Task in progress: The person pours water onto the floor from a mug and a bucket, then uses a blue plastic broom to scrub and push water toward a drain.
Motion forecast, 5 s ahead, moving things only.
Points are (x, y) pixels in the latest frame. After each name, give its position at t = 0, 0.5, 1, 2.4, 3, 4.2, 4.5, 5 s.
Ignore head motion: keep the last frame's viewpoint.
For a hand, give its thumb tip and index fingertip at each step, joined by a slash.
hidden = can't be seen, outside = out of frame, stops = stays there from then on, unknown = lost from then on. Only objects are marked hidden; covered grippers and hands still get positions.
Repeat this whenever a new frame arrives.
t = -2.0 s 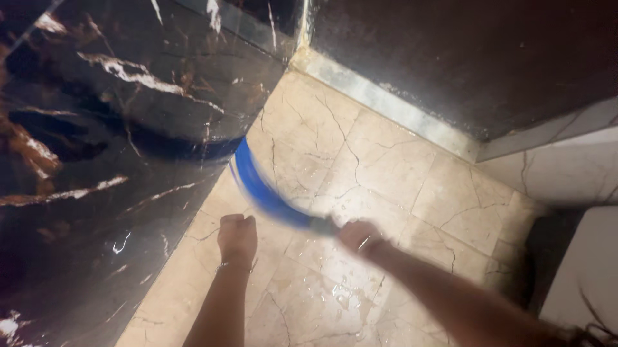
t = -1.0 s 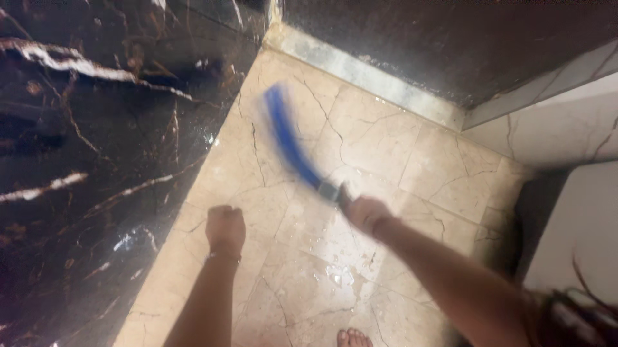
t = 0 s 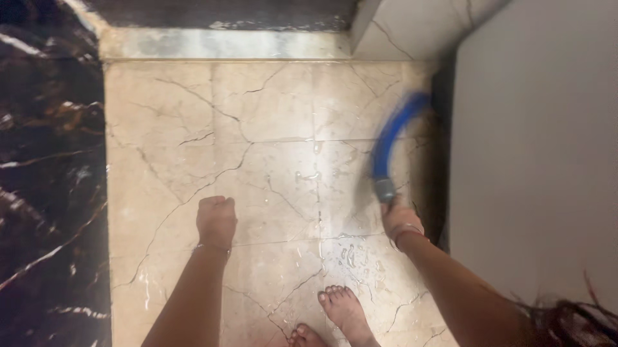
blue plastic broom: (383, 154) (315, 154) (328, 144) (253, 156) (202, 282) outside (194, 314) outside
left hand: (232, 201)/(226, 201) (250, 192)/(243, 191) (252, 198)/(245, 197) (152, 288)/(157, 293) (182, 308)/(177, 315) outside outside outside
right hand: (385, 204)/(400, 197) (346, 200)/(357, 189) (358, 191)/(373, 179) (282, 195)/(297, 188) (258, 309)/(268, 292) outside (254, 316)/(252, 283) outside

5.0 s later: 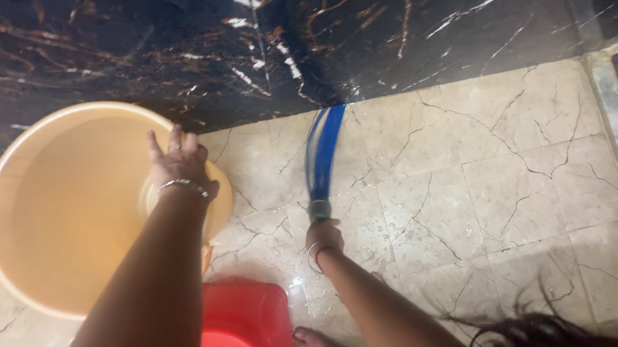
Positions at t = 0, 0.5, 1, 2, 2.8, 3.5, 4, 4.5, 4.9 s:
blue plastic broom: (321, 175) (271, 185) (252, 181) (230, 102) (185, 104) (162, 93) (157, 92) (215, 82) (108, 76)
beige plastic bucket: (106, 207) (94, 170) (48, 230) (37, 199) (17, 235) (28, 220) (33, 224) (3, 247) (83, 232)
left hand: (218, 182)/(202, 143) (225, 150)/(210, 119) (156, 189)/(141, 159) (129, 241)/(138, 198) (129, 182)/(98, 148) (127, 183)/(108, 152) (125, 186)/(108, 156) (106, 198)/(77, 160) outside
right hand: (321, 218)/(341, 221) (301, 237)/(308, 211) (308, 210)/(302, 182) (256, 130)/(268, 120) (225, 116)/(229, 93) (207, 104)/(202, 82) (204, 102)/(196, 80) (239, 100)/(260, 96) (153, 96)/(174, 114)

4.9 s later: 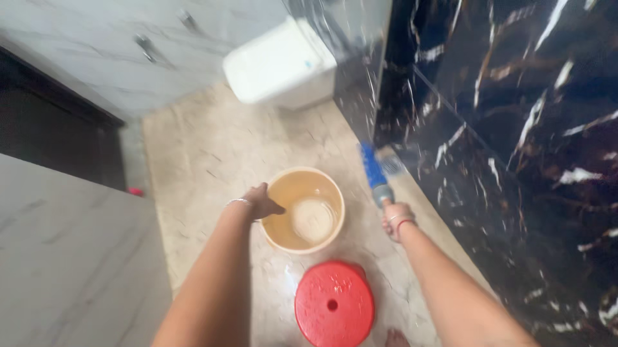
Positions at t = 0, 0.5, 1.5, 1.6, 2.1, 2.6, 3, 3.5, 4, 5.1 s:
blue plastic broom: (376, 175) (255, 173) (197, 151) (204, 150) (203, 144) (125, 136) (131, 176) (148, 172) (151, 165) (159, 148)
left hand: (282, 213)/(262, 186) (134, 228)/(100, 199) (19, 205)/outside (31, 196)/(12, 193) (62, 190)/(47, 188) (107, 175)/(102, 174) (139, 181)/(130, 181) (147, 189)/(140, 189) (142, 194)/(135, 192) (142, 197)/(136, 190)
right hand: (383, 200)/(382, 216) (275, 186)/(277, 197) (220, 155)/(225, 168) (222, 155)/(227, 169) (212, 151)/(218, 161) (140, 145)/(153, 144) (158, 185)/(155, 172) (166, 183)/(169, 174) (167, 178)/(170, 170) (171, 162)/(178, 160)

